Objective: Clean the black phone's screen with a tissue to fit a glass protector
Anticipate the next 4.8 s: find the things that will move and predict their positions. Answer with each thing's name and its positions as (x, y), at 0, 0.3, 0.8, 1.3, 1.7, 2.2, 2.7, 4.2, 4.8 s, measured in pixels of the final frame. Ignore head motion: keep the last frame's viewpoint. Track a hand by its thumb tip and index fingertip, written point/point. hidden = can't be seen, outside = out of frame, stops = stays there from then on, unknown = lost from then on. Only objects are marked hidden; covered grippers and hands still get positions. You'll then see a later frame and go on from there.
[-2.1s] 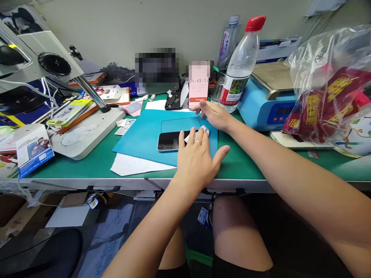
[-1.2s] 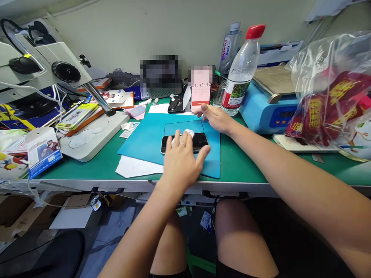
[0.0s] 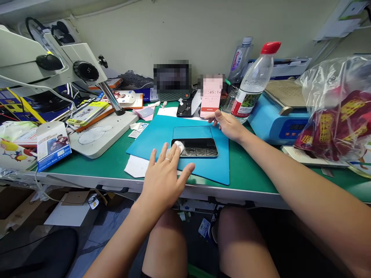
white tissue: (179, 146) (175, 140) (215, 140) (212, 147) (178, 143) (194, 140) (212, 146) (212, 139) (174, 145)
left hand: (192, 163)/(180, 146) (188, 154)/(175, 140) (242, 157)/(218, 138) (234, 170)/(214, 148) (189, 159)/(181, 145) (206, 153)/(196, 140) (229, 166)/(214, 147) (233, 153)/(213, 137) (183, 162)/(176, 148)

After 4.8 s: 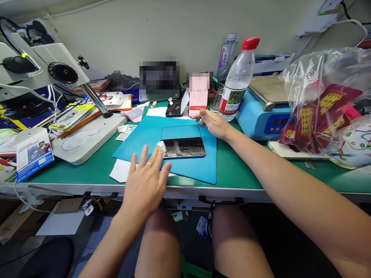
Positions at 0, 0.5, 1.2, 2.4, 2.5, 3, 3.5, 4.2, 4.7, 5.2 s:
white tissue: (161, 146) (165, 140) (200, 147) (200, 145) (199, 149) (163, 144) (197, 139) (165, 148) (186, 139) (190, 150)
left hand: (169, 163)/(164, 149) (170, 148)/(165, 139) (218, 165)/(203, 145) (220, 161)/(203, 142) (216, 169)/(200, 148) (172, 155)/(164, 143) (228, 155)/(202, 137) (173, 161)/(167, 147) (206, 149)/(192, 137) (204, 167)/(193, 149)

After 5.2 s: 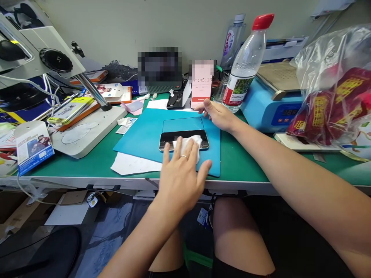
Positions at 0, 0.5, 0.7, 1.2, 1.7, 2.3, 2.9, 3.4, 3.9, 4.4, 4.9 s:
white tissue: (192, 143) (160, 137) (199, 131) (180, 145) (163, 141) (191, 132) (166, 143) (166, 134) (194, 133) (171, 136) (194, 134)
left hand: (208, 160)/(196, 142) (178, 144)/(171, 134) (220, 138)/(203, 126) (193, 159)/(183, 142) (171, 152)/(166, 139) (219, 143)/(200, 128) (181, 157)/(173, 140) (188, 142)/(172, 129) (228, 150)/(205, 130) (193, 150)/(177, 134) (231, 152)/(206, 131)
right hand: (208, 96)/(193, 113) (207, 96)/(193, 112) (207, 96)/(193, 112) (205, 98)/(193, 112) (196, 143)/(194, 127) (204, 149)/(198, 132) (203, 151)/(199, 131) (203, 151)/(200, 132) (206, 149)/(201, 133) (204, 150)/(201, 132) (207, 134)/(202, 132)

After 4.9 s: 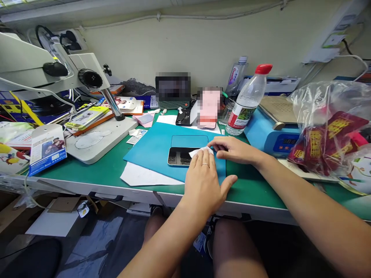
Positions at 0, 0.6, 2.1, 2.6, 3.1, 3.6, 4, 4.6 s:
white tissue: (201, 152) (176, 159) (202, 155) (173, 152) (202, 155) (173, 152) (202, 155) (172, 154)
left hand: (236, 174)/(211, 151) (196, 184)/(183, 158) (232, 179)/(213, 156) (187, 165)/(179, 148) (232, 180)/(212, 154) (187, 169)/(179, 151) (228, 182)/(211, 157) (186, 173)/(178, 153)
right hand: (215, 155)/(207, 151) (211, 167)/(205, 150) (212, 167)/(206, 151) (212, 168)/(204, 148) (211, 167)/(202, 144) (211, 167)/(202, 142) stops

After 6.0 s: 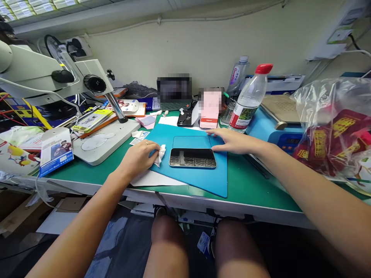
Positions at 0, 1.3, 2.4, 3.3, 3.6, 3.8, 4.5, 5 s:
glass screen protector: (191, 142) (194, 154) (192, 156) stops
left hand: (163, 153)/(163, 147) (182, 148)/(181, 142) (183, 165)/(184, 146) (184, 165)/(184, 149) stops
right hand: (210, 148)/(203, 132) (208, 152)/(205, 143) (209, 169)/(197, 146) stops

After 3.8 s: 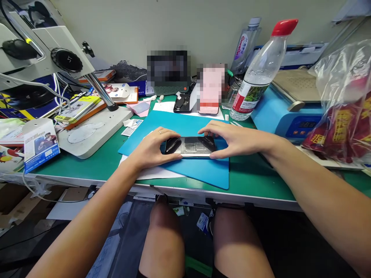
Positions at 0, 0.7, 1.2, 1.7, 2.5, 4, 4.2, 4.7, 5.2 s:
left hand: (182, 155)/(182, 139) (183, 155)/(183, 139) (183, 155)/(183, 139) (183, 155)/(182, 139) (183, 155)/(184, 134) (182, 155)/(180, 136) (182, 155)/(180, 137) (182, 154)/(179, 137) (155, 140)/(152, 138)
right hand: (209, 157)/(196, 134) (211, 158)/(196, 133) (211, 157)/(197, 133) (210, 157)/(197, 133) (210, 158)/(196, 133) (209, 127)/(203, 137) (204, 139)/(200, 135) (206, 156)/(194, 130) (209, 128)/(196, 133)

